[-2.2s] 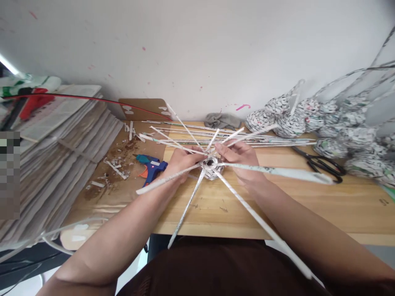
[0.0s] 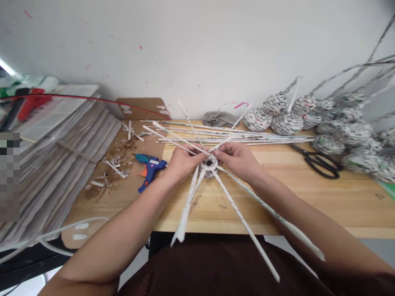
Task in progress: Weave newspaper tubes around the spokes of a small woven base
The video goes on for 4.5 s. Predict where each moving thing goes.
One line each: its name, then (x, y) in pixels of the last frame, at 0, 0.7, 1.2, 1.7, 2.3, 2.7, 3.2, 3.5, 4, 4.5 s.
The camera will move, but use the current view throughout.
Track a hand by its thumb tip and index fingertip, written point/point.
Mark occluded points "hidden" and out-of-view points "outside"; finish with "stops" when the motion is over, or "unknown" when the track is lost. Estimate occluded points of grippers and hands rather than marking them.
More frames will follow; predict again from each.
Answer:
woven newspaper base with spokes: (209, 165) (211, 169) (211, 170) (211, 172) (209, 173) (209, 177) (210, 180) (209, 180) (207, 169) (208, 166)
left hand: (212, 155)/(209, 154) (211, 158)/(214, 159) (210, 162)/(211, 160) (213, 161)/(213, 162) (216, 162)/(211, 162) (216, 167)/(214, 165) (215, 169)/(215, 167) (214, 171)/(213, 168) (209, 153)/(204, 154) (206, 152)/(203, 152)
right hand: (210, 151)/(217, 158) (212, 152)/(216, 158) (215, 161)/(213, 161) (221, 160)/(211, 153) (216, 160)/(216, 165) (220, 162)/(215, 159) (218, 159)/(216, 162) (216, 158)/(211, 156) (232, 136)/(232, 144) (207, 157)/(213, 160)

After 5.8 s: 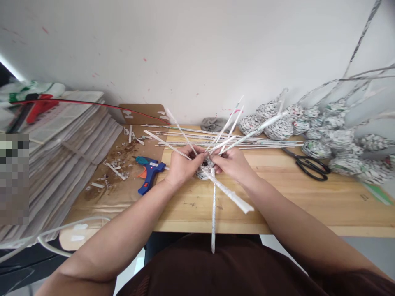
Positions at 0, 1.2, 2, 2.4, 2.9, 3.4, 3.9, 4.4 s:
left hand: (207, 154)/(204, 154) (210, 156)/(205, 156) (208, 152)/(201, 155) (209, 153)/(203, 154) (208, 154)/(204, 157) (206, 152)/(201, 157) (211, 156)/(205, 161) (213, 162)/(211, 161)
right hand: (209, 158)/(210, 160) (210, 158)/(211, 163) (209, 154)/(208, 156) (208, 153)/(208, 156) (210, 147)/(212, 152) (215, 159)/(209, 148) (209, 154)/(216, 155) (209, 154)/(214, 153)

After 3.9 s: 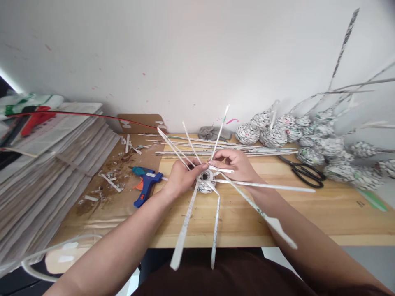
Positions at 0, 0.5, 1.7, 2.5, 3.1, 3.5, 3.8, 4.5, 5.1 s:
woven newspaper base with spokes: (206, 181) (208, 184) (208, 185) (209, 187) (208, 187) (209, 188) (211, 190) (202, 180) (204, 182)
left hand: (209, 165)/(203, 171) (211, 172)/(209, 170) (210, 169)/(202, 170) (209, 173)/(208, 174) (213, 171)/(208, 173) (214, 173)/(211, 173) (213, 175)/(210, 176) (206, 167)/(203, 167) (209, 169)/(204, 168)
right hand: (207, 164)/(213, 165) (206, 163)/(212, 162) (204, 164)/(208, 164) (214, 176)/(211, 166) (215, 175)/(206, 170) (211, 167)/(210, 171) (209, 168)/(204, 172) (207, 169)/(210, 170) (209, 170)/(209, 165)

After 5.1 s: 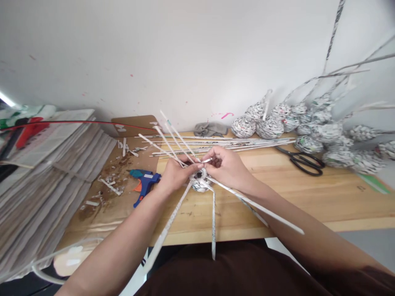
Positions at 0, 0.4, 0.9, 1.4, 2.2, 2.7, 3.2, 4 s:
woven newspaper base with spokes: (200, 179) (200, 173) (166, 178) (143, 183) (109, 192) (155, 174) (151, 173) (155, 175)
blue hot glue gun: (146, 181) (146, 181) (146, 181) (146, 181) (162, 158) (199, 158) (198, 165) hidden
left hand: (205, 166)/(200, 165) (202, 160)/(198, 162) (163, 158)/(158, 159) unknown
right hand: (205, 167)/(204, 162) (206, 164)/(201, 163) (201, 165)/(197, 162) (161, 209)/(154, 205) (165, 182)/(178, 168) (193, 172)/(190, 169) (195, 180)/(192, 175) unknown

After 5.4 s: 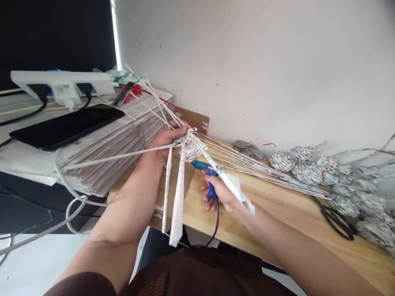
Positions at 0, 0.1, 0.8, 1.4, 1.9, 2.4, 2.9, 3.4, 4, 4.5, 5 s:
woven newspaper base with spokes: (188, 146) (190, 145) (193, 149) (196, 154) (198, 162) (205, 167) (209, 169) (209, 169) (211, 169) (214, 170) (215, 170)
blue hot glue gun: (209, 174) (202, 173) (198, 178) stops
long rolled newspaper tube: hidden hidden hidden (271, 124) (358, 110) (334, 170) (312, 178) (307, 187) (303, 192) (304, 186) (302, 187)
left hand: (191, 128)/(189, 130) (190, 128)/(190, 130) (193, 131)/(191, 131) (197, 138)/(195, 137) (207, 150)/(202, 148) (216, 153)/(210, 152) (218, 154)/(212, 154) (218, 154)/(213, 154) (221, 158)/(216, 155) (223, 160)/(217, 157) (226, 161)/(220, 158)
right hand: (205, 175)/(203, 188) (196, 170)/(194, 186) (216, 169)/(217, 172) (275, 129)/(272, 133) (315, 133)/(310, 140) (269, 162)/(263, 158) (250, 164)/(249, 156) (243, 167)/(239, 160) (239, 167)/(238, 161) (237, 166)/(236, 162) (237, 166)/(238, 164)

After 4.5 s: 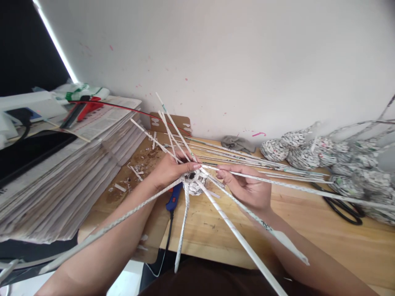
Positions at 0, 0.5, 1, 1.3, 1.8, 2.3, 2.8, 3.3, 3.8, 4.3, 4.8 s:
long rolled newspaper tube: (296, 187) (295, 189) (292, 198) (292, 193) (294, 198) (293, 196) (289, 196) (295, 201) (295, 203) (297, 204) (298, 208)
left hand: (203, 168)/(199, 164) (207, 168)/(202, 165) (206, 168)/(202, 166) (207, 168)/(202, 168) (206, 169)/(203, 168) (206, 171)/(203, 169) (209, 171)/(204, 169) (209, 173)/(204, 170) (206, 169)/(203, 167) (209, 171)/(205, 167) (211, 172)/(210, 170)
right hand: (219, 172)/(218, 168) (220, 173)/(220, 170) (218, 175)/(219, 170) (218, 174)/(220, 171) (217, 175)/(218, 171) (216, 174)/(216, 173) (216, 175)/(215, 174) (215, 175)/(215, 172) (216, 174)/(216, 172) (210, 176)/(213, 167) (212, 174)/(215, 180)

